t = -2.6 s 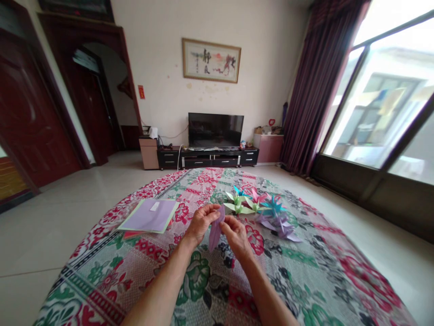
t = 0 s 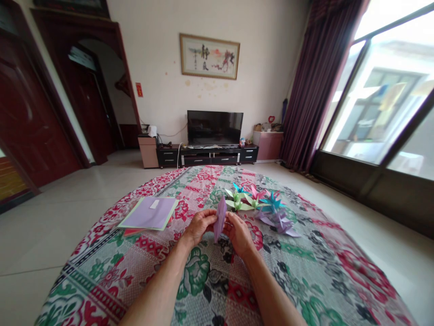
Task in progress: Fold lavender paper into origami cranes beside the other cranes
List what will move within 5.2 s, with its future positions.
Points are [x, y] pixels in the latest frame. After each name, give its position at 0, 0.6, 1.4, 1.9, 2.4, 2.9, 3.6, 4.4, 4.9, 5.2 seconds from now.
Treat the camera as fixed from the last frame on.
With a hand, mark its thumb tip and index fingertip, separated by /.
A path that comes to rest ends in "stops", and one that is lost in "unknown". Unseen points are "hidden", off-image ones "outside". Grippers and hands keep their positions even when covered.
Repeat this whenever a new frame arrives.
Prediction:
right hand: [229, 213]/[225, 216] [227, 216]/[228, 212] [226, 217]/[226, 212] [222, 219]/[221, 216] [222, 218]/[222, 219] [225, 217]/[222, 215] stops

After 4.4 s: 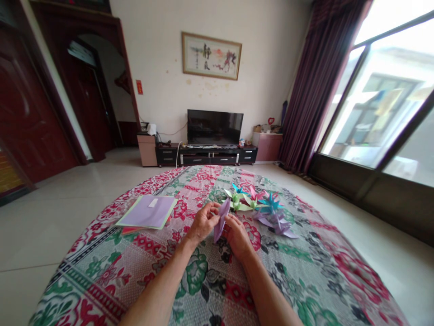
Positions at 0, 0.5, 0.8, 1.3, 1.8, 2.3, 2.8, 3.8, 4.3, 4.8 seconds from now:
folded lavender paper: [222, 220] [222, 220] [222, 220] [223, 222] [221, 218] [220, 217] [219, 219] [217, 225] stops
left hand: [220, 217]/[220, 208] [216, 219]/[224, 217] [217, 218]/[224, 218] [222, 222]/[223, 216] [217, 220]/[221, 216] [217, 218]/[221, 213] [217, 217]/[218, 204] [216, 218]/[217, 217] stops

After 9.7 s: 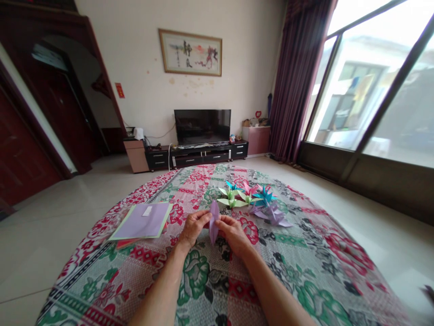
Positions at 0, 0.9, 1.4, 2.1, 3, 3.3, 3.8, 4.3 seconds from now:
left hand: [211, 215]/[215, 214] [211, 215]/[213, 216] [212, 216]/[214, 218] [213, 218]/[213, 222] [215, 217]/[217, 211] [216, 217]/[218, 214] stops

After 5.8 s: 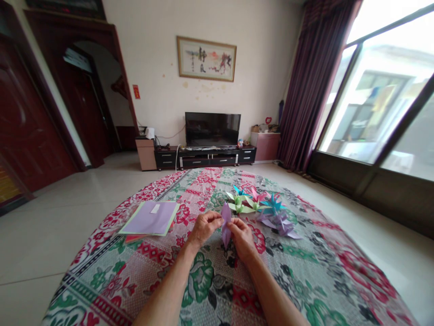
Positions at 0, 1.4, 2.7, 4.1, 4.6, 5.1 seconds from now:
folded lavender paper: [226, 225] [226, 223] [224, 223] [217, 233] stops
left hand: [223, 220]/[225, 219] [223, 219]/[223, 219] [223, 222]/[224, 217] [220, 216]/[217, 223] [217, 213]/[213, 220] [216, 210]/[216, 219]
right hand: [228, 223]/[229, 225] [228, 222]/[228, 222] [228, 223]/[228, 215] [217, 231]/[218, 232] [214, 235]/[215, 237] [215, 233]/[216, 237]

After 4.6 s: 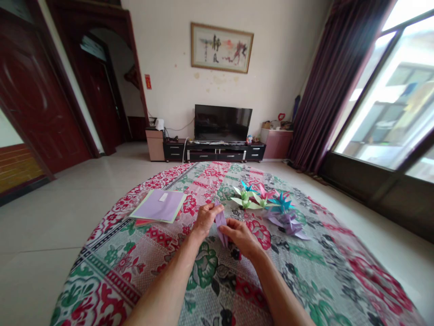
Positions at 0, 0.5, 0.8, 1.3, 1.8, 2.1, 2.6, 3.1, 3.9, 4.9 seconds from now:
folded lavender paper: [221, 225] [222, 225] [222, 222] [225, 225] [227, 224] [228, 222] [231, 219] stops
left hand: [224, 206]/[220, 213] [223, 204]/[223, 212] [224, 206]/[224, 215] [225, 206]/[225, 202] [225, 210]/[226, 204] [225, 211]/[224, 209] [228, 214]/[228, 212] [228, 216]/[230, 216] [227, 215]/[230, 215] [228, 216]/[237, 215]
right hand: [220, 227]/[221, 229] [221, 225]/[222, 229] [222, 226]/[224, 231] [224, 222]/[226, 230] [225, 220]/[229, 229] [226, 219]/[227, 227] [228, 219]/[226, 219] [229, 218]/[226, 213] [229, 219]/[226, 213] [235, 216]/[230, 214]

